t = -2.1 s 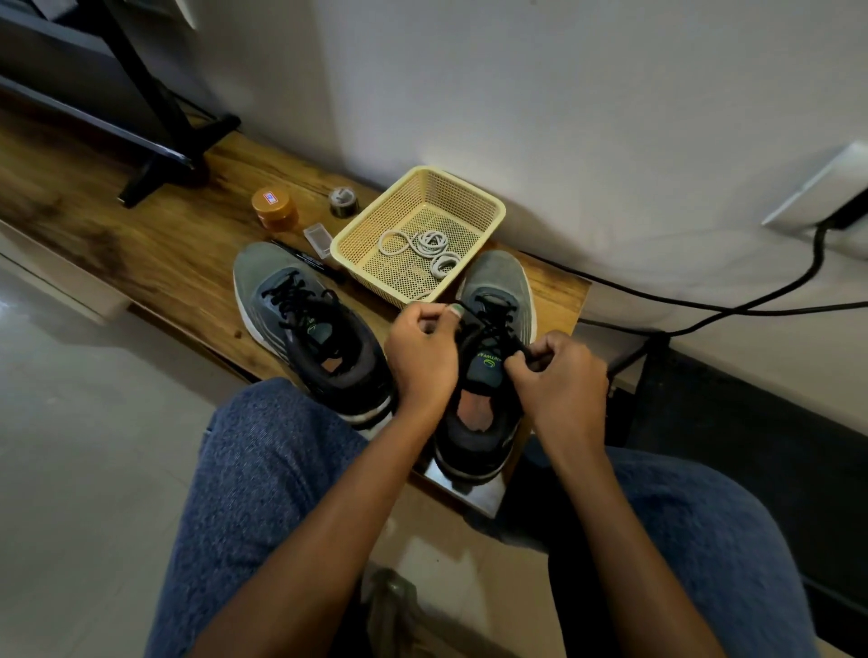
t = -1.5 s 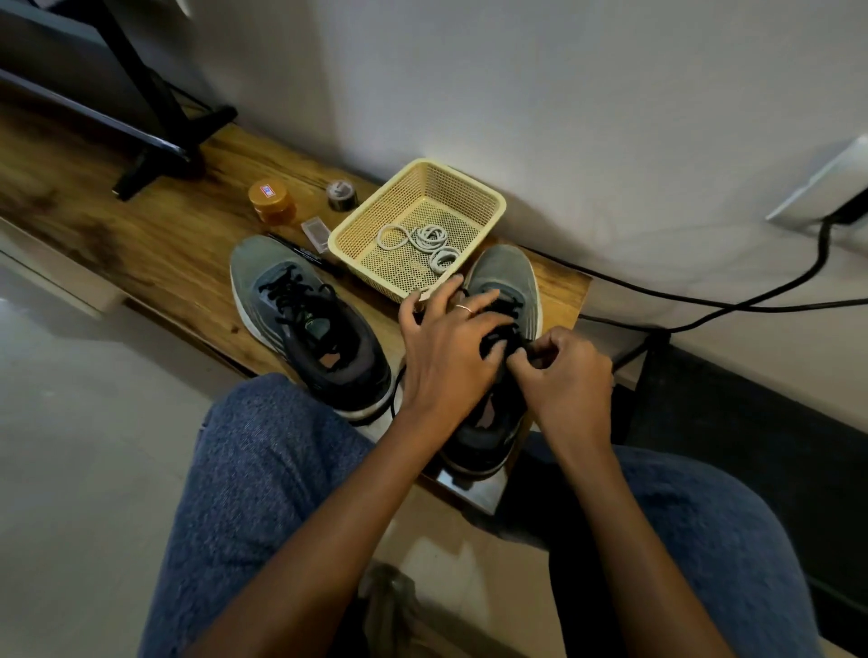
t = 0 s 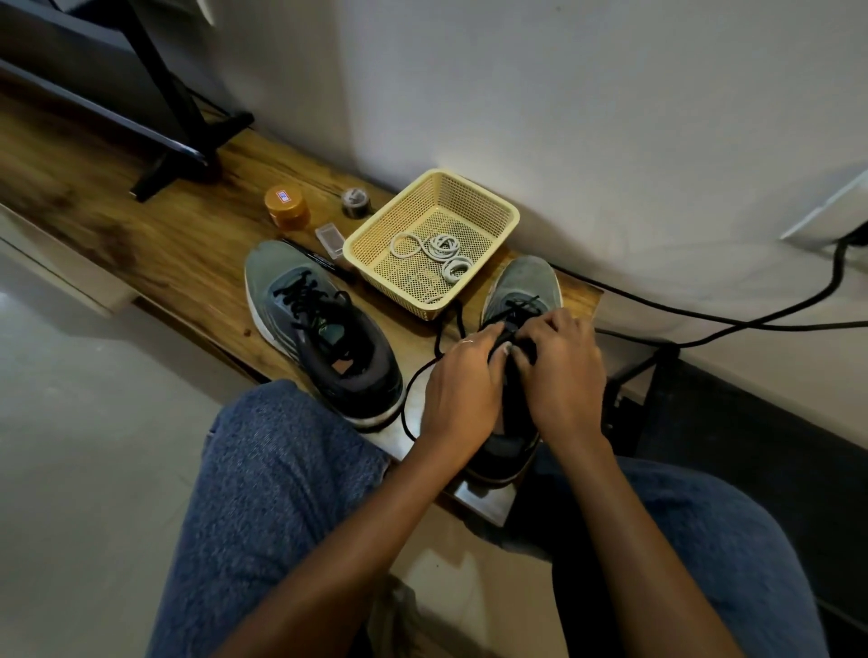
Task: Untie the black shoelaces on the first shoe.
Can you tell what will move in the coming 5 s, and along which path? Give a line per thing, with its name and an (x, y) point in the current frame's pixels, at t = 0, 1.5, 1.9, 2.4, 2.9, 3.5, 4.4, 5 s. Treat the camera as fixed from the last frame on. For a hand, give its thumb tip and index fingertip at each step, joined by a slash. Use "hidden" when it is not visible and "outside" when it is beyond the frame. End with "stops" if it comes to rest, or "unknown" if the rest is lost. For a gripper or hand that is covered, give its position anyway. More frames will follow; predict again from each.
black shoelace: (510, 323) (521, 323) (528, 321) (514, 328) (531, 327) (529, 325) (532, 326) (520, 325)
right hand: (513, 344)/(522, 332) (534, 336)/(541, 305) (549, 326)/(548, 320) (515, 347)/(521, 329) (581, 328)/(580, 313) (567, 324)/(566, 318) (584, 322)/(592, 321) (533, 337)/(531, 332)

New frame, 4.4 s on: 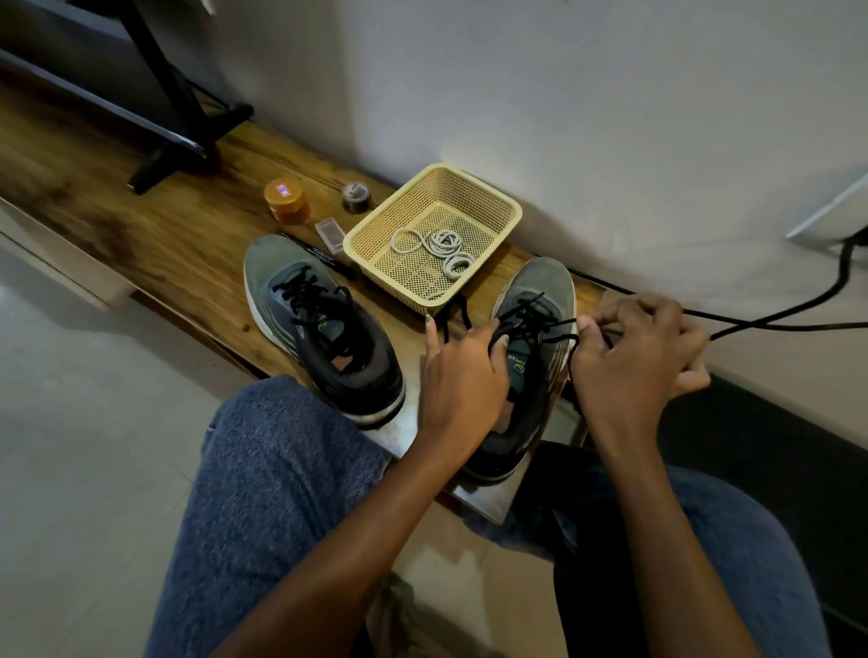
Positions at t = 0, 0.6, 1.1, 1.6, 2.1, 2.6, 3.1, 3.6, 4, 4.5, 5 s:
grey and black sneaker: (523, 369) (519, 371) (516, 373) (516, 375) (519, 371) (517, 381) stops
black shoelace: (534, 324) (522, 323) (521, 324) (521, 325) (532, 326) (521, 322) (510, 327) (515, 330) stops
left hand: (498, 328)/(493, 311) (504, 328)/(497, 312) (501, 329)/(495, 312) (491, 326)/(490, 313) (506, 330)/(505, 309) (505, 345)/(515, 314) (502, 342)/(499, 335) (502, 327)/(507, 312) (506, 348)/(502, 348) (511, 338)/(509, 283) (514, 332)/(515, 328)
right hand: (587, 321)/(595, 319) (535, 336)/(533, 330) (531, 334)/(535, 322) (536, 330)/(543, 339) (580, 328)/(577, 319) (530, 370)/(522, 341) (515, 365)/(514, 355) (524, 366)/(527, 359) (525, 365)/(528, 362) (535, 358)/(541, 354) (533, 362)/(541, 354)

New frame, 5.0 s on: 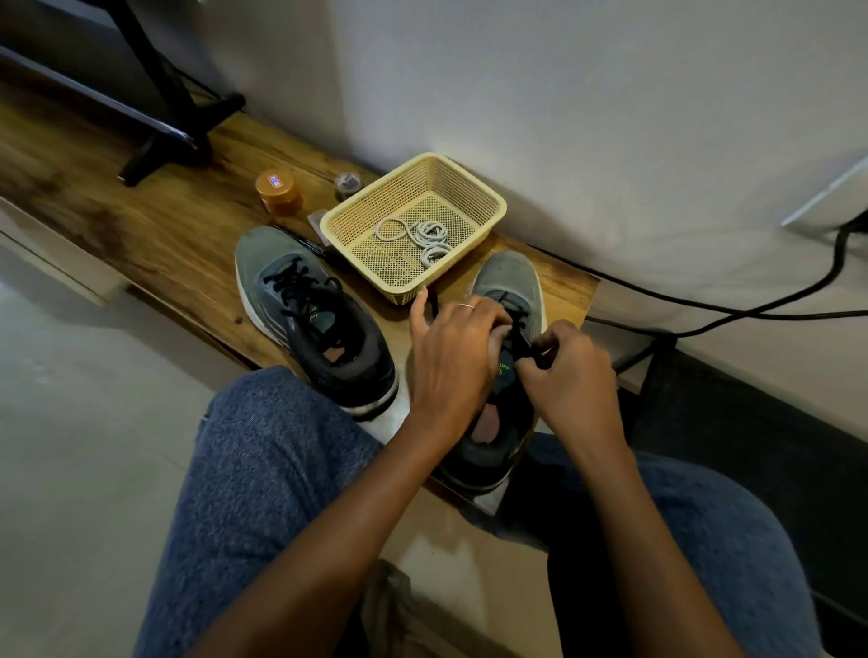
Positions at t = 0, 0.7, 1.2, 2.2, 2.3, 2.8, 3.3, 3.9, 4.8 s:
black shoelace: (511, 317) (508, 322) (494, 316) (496, 318) (502, 317) (513, 321) (499, 318) (491, 319) (479, 329)
left hand: (505, 322)/(506, 318) (503, 345)/(499, 337) (457, 294)/(457, 291) (475, 297)/(467, 274) (505, 321)/(495, 275) (511, 331)/(507, 327) (471, 310)/(472, 309) (448, 293)/(434, 272) (412, 277)/(417, 275)
right hand: (524, 352)/(532, 344) (520, 353)/(529, 350) (528, 353)/(536, 348) (531, 354)/(539, 348) (527, 354)/(537, 349) (521, 354)/(533, 352) (524, 352)/(535, 348) (529, 353)/(539, 350) (550, 351)/(560, 351)

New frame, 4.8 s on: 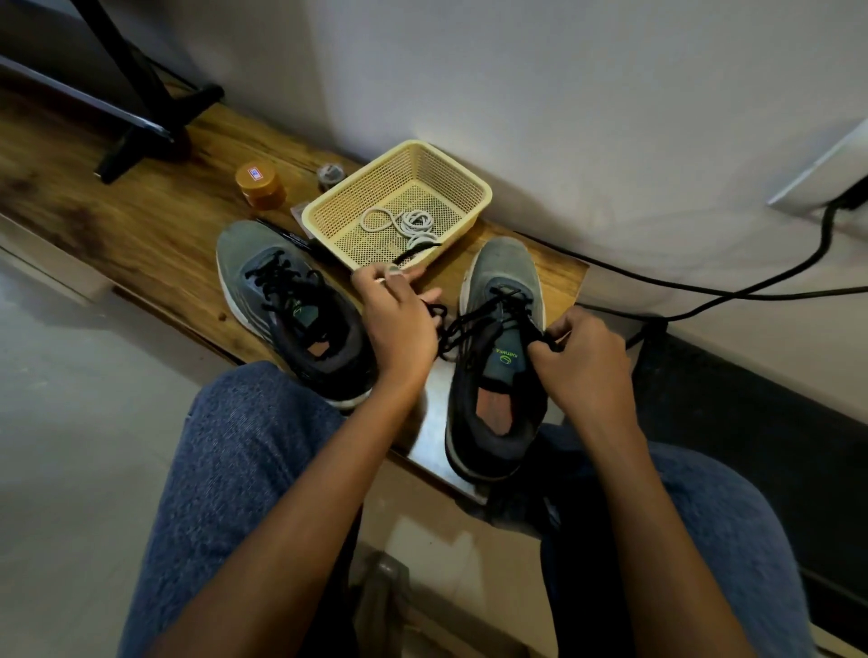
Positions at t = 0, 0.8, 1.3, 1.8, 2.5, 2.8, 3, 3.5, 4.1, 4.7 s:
black shoelace: (464, 319) (497, 310) (513, 307) (503, 305) (502, 312) (505, 309) (505, 312) (505, 308) (507, 306) (496, 309)
left hand: (395, 268)/(399, 265) (495, 330)/(482, 287) (495, 330)/(481, 293) (493, 329)/(480, 290) (492, 329)/(488, 289) (493, 328)/(493, 294) (490, 323)/(490, 292) (484, 325)/(488, 295) (477, 325)/(484, 292) (476, 326)/(481, 292)
right hand: (537, 339)/(548, 339) (508, 321)/(514, 305) (572, 294)/(577, 295) (526, 305)/(528, 300) (510, 321)/(517, 309) (507, 315)/(505, 316) (509, 316)/(511, 316) (551, 308)/(557, 284) (567, 283)/(570, 291) (513, 304)/(520, 304)

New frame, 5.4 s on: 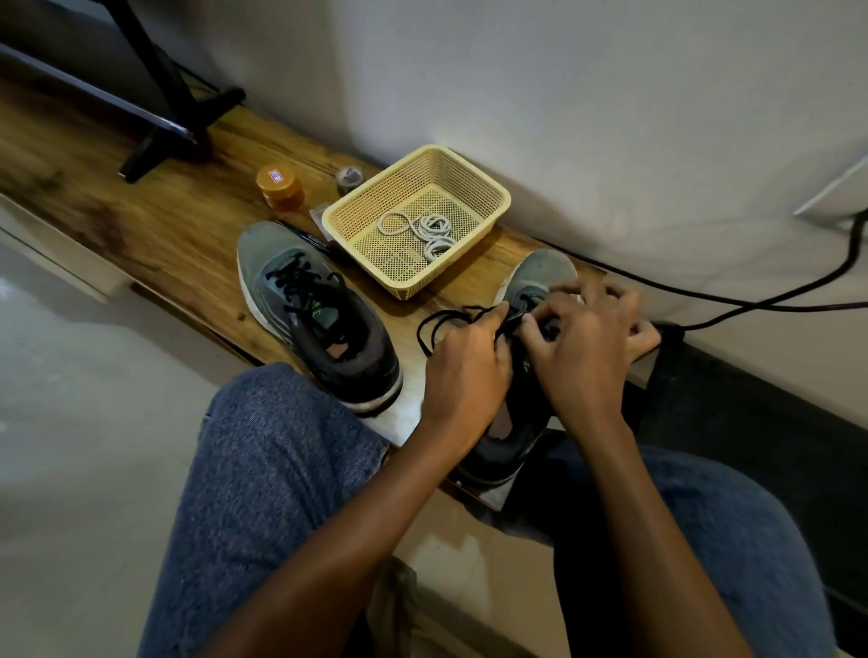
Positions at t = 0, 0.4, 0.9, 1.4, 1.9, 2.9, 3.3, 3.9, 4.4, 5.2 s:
grey and black sneaker: (521, 369) (518, 368) (523, 368) (524, 367) (522, 377) (513, 381) (511, 385) (511, 384) (520, 384) (509, 380)
left hand: (499, 331)/(502, 291) (494, 328)/(497, 291) (495, 328)/(500, 291) (506, 326)/(504, 294) (506, 347)/(527, 306) (501, 319)/(503, 282) (507, 337)/(507, 335) (516, 328)/(504, 325) (512, 339)/(522, 298) (479, 295)/(470, 272)
right hand: (531, 312)/(534, 314) (535, 320)/(545, 299) (583, 286)/(582, 294) (558, 310)/(562, 310) (534, 347)/(526, 335) (529, 348)/(538, 344) (526, 357)/(528, 357) (523, 348)/(531, 353) (533, 347)/(540, 351) (537, 349)/(542, 347)

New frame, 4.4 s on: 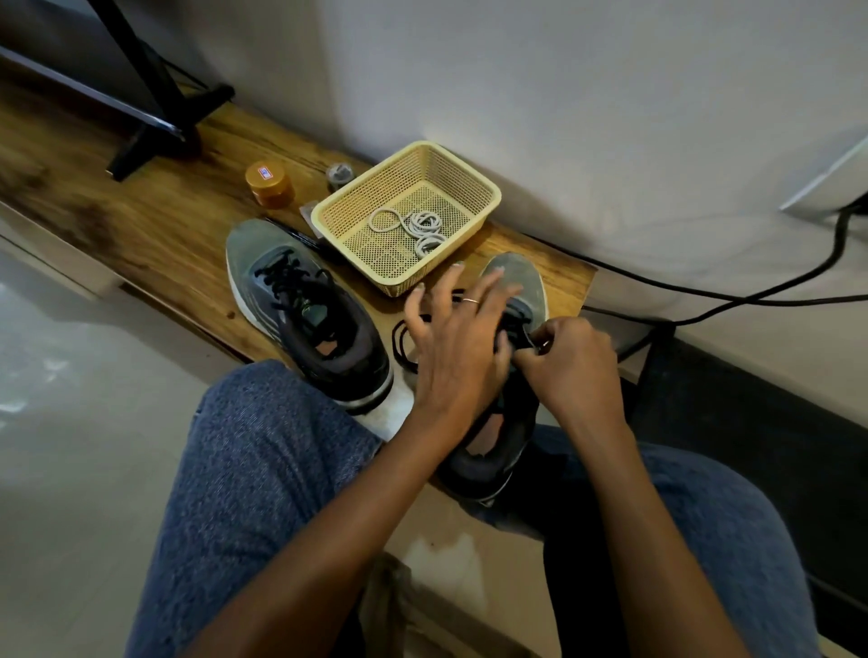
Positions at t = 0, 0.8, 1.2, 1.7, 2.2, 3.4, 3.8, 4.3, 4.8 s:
black shoelace: (507, 320) (489, 312) (507, 317) (493, 312) (501, 313) (467, 322) (496, 314) (431, 328) (455, 320)
left hand: (501, 336)/(511, 294) (467, 292)/(458, 268) (506, 334)/(500, 327) (469, 293)/(461, 268) (493, 313)/(497, 315) (401, 268)/(401, 259) (510, 328)/(480, 269) (496, 336)/(490, 288) (502, 338)/(491, 299)
right hand: (522, 343)/(529, 347) (526, 345)/(532, 343) (520, 347)/(521, 349) (526, 343)/(531, 344) (528, 344)/(529, 338) (542, 348)/(550, 348) (534, 325)/(536, 297) (518, 320)/(528, 312) (573, 309)/(576, 290)

